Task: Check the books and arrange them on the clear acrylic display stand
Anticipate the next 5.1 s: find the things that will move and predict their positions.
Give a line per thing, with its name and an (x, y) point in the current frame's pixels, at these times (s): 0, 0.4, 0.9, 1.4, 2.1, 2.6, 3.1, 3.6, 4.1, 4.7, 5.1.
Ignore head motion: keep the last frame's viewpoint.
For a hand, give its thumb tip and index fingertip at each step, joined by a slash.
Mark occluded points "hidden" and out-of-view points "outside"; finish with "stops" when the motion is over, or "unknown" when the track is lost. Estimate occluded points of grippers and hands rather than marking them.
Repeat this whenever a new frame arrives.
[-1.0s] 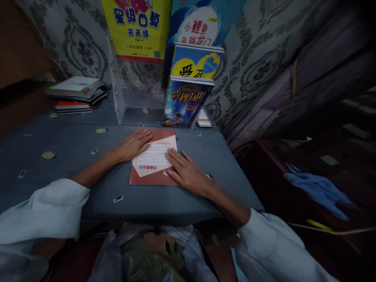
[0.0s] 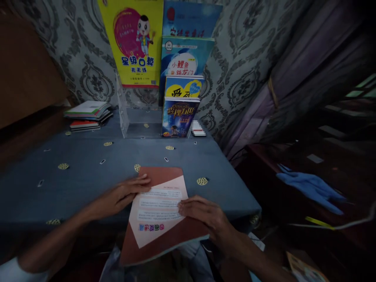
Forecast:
orange-bordered picture puzzle book: (161, 211) (168, 157) (167, 146) (162, 168) (161, 168) stops
left hand: (139, 194)/(153, 187) (139, 158)/(149, 149) (146, 130)/(157, 133) (147, 153)/(146, 151) (148, 151)/(150, 147) (149, 150)/(149, 148) (148, 151)/(151, 145) (154, 152)/(158, 145) (174, 163)/(179, 154) (172, 163)/(175, 152) (155, 150)/(157, 143)
right hand: (189, 224)/(176, 211) (187, 160)/(182, 162) (178, 146)/(176, 150) (173, 159)/(174, 158) (156, 153)/(149, 144) (171, 148)/(164, 142) (173, 147)/(166, 140) (172, 142)/(166, 139) (172, 139)/(166, 138) (172, 142)/(166, 140) (168, 151)/(163, 146)

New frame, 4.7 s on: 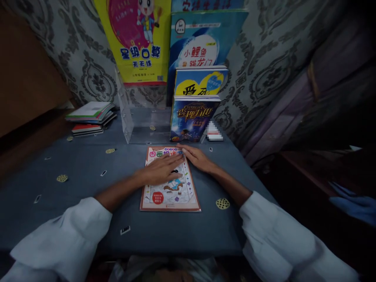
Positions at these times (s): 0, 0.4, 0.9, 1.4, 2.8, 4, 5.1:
left hand: (181, 176)/(185, 161) (161, 159)/(164, 149) (158, 158)/(164, 150) stops
right hand: (181, 150)/(173, 146) (176, 159)/(170, 152) (146, 209)/(137, 200) (162, 218)/(151, 200) (174, 159)/(169, 152) stops

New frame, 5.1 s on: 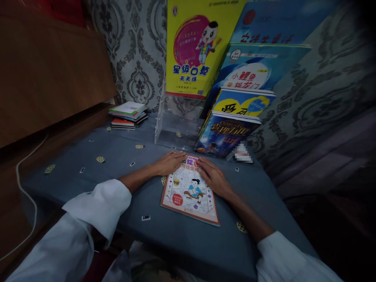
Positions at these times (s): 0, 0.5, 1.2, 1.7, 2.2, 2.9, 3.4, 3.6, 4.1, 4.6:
left hand: (182, 164)/(187, 159) (183, 164)/(188, 158) (182, 164)/(187, 159) (182, 164)/(187, 159) (193, 167)/(196, 160) (204, 206)/(211, 189) (211, 231)/(224, 212) (211, 230)/(222, 212) (210, 231)/(220, 213) (206, 227)/(207, 205)
right hand: (198, 169)/(194, 162) (199, 170)/(194, 162) (199, 170)/(194, 162) (201, 170)/(197, 161) (205, 169)/(201, 159) (206, 168)/(200, 160) (184, 170)/(176, 167) (174, 167)/(168, 161) (199, 172)/(195, 162) (213, 205)/(204, 189)

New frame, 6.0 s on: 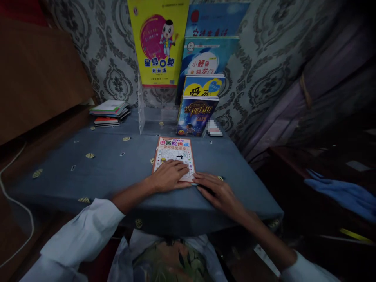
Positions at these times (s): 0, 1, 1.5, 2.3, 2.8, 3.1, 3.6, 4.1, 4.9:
orange-bordered picture puzzle book: (174, 160) (174, 159) (173, 161) (177, 158) (175, 160) (177, 161) (175, 153) (182, 113) (175, 168)
left hand: (191, 186)/(188, 172) (172, 159)/(172, 150) (162, 147)/(161, 142) (162, 146)/(163, 142) (161, 144)/(164, 138) (164, 141)/(163, 140) (161, 133)/(161, 134) unknown
right hand: (198, 187)/(189, 180) (188, 163)/(185, 155) (186, 153)/(183, 146) (182, 156)/(183, 148) (182, 158)/(182, 148) (184, 157)/(183, 146) (188, 147)/(182, 148) (196, 126)/(189, 127) (191, 166)/(177, 161)

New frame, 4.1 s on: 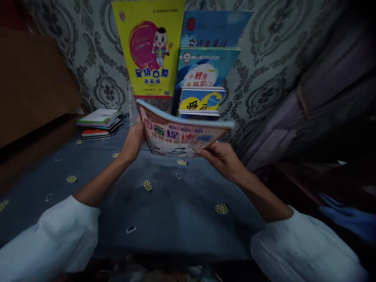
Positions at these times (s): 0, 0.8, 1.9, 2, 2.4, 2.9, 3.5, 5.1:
orange-bordered picture puzzle book: (178, 135) (172, 196) (170, 196) (170, 199) (170, 223) (172, 208) (165, 168) (141, 40)
right hand: (194, 152)/(186, 149) (189, 191)/(173, 185) (187, 218)/(179, 193) (191, 240)/(182, 202) (199, 263)/(182, 233) (211, 218)/(194, 204) (189, 164)/(183, 170) unknown

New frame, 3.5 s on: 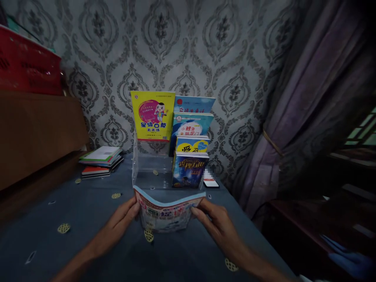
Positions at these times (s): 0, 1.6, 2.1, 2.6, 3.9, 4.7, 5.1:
orange-bordered picture puzzle book: (167, 211) (149, 111) (151, 121) (150, 130) (153, 133) stops
left hand: (139, 204)/(146, 199) (135, 106)/(137, 106) (139, 117)/(139, 116) (137, 123)/(137, 126) (138, 127)/(139, 125) (126, 157)/(126, 152) (109, 165)/(106, 155)

